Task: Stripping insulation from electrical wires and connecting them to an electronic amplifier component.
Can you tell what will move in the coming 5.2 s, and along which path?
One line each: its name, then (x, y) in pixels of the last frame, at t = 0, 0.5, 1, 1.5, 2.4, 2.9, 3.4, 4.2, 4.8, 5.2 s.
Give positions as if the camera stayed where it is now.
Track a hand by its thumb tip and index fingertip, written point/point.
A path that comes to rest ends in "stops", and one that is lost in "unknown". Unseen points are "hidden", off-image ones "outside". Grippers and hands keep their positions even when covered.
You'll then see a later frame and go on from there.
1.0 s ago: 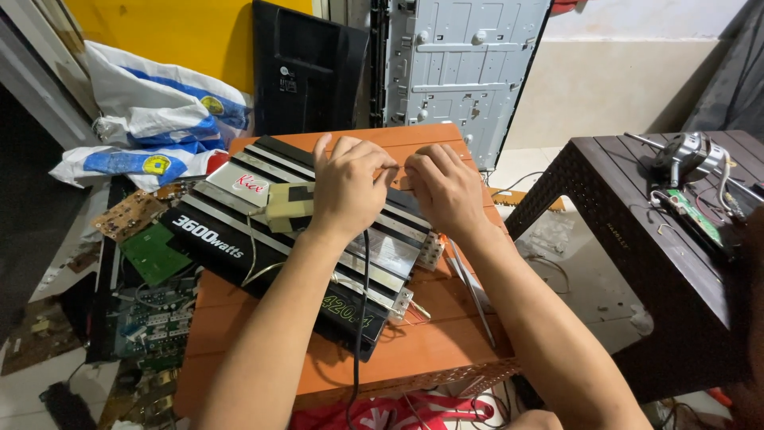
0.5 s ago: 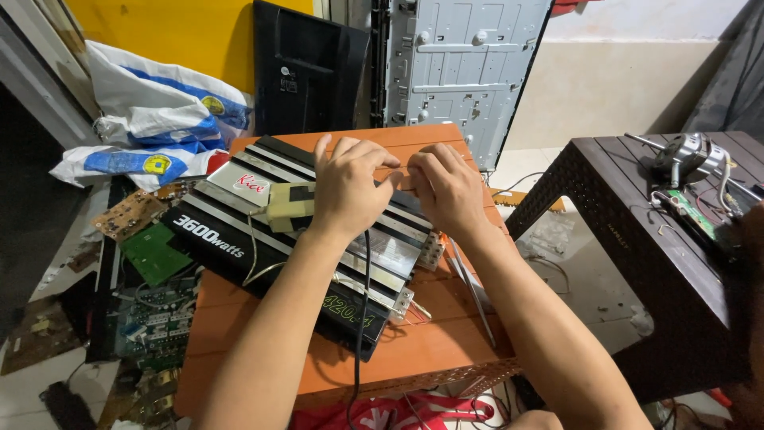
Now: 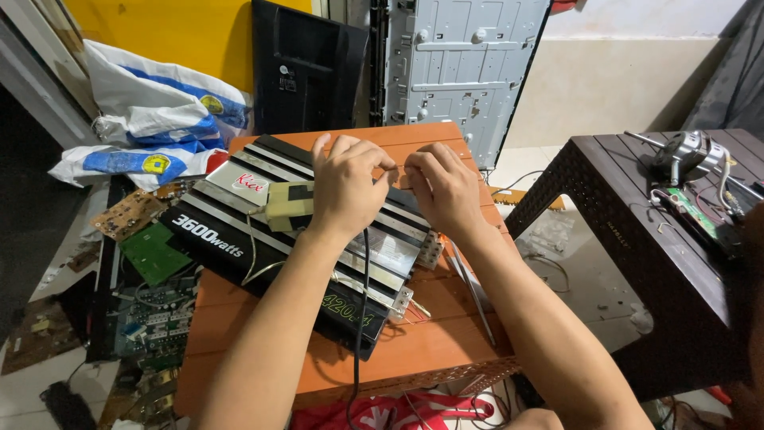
right hand: (410, 164)/(408, 166) (424, 158)/(420, 158) (409, 163)/(404, 162) (416, 160)/(412, 159) (415, 158)/(416, 147) (407, 161)/(405, 154) (409, 161)/(406, 158) (414, 160)/(409, 163) (424, 156)/(419, 151) (418, 157)/(415, 158)

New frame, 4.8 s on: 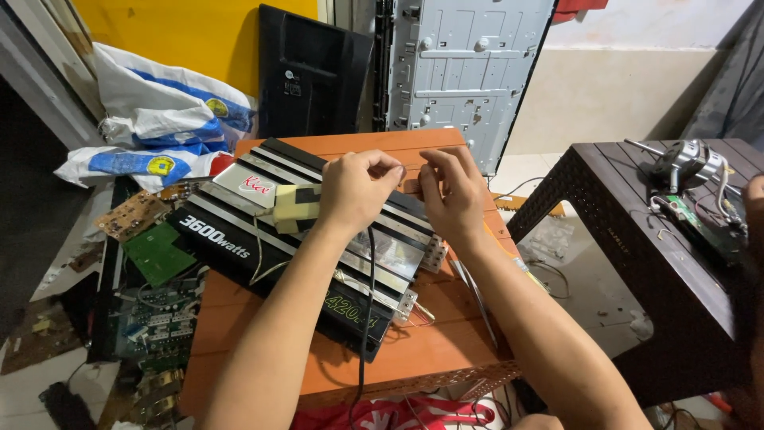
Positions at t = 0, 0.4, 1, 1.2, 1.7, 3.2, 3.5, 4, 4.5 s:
left hand: (400, 174)/(399, 172) (401, 178)/(402, 174) (396, 164)/(399, 166) (392, 161)/(395, 163) (395, 164)/(398, 167) (412, 163)/(413, 161) (410, 162)/(411, 162) (411, 156)/(412, 155) (411, 159)/(415, 161)
right hand: (426, 161)/(421, 155) (420, 161)/(417, 163) (415, 163)/(414, 167) (420, 162)/(420, 158) (414, 166)/(409, 171) (425, 161)/(419, 162) stops

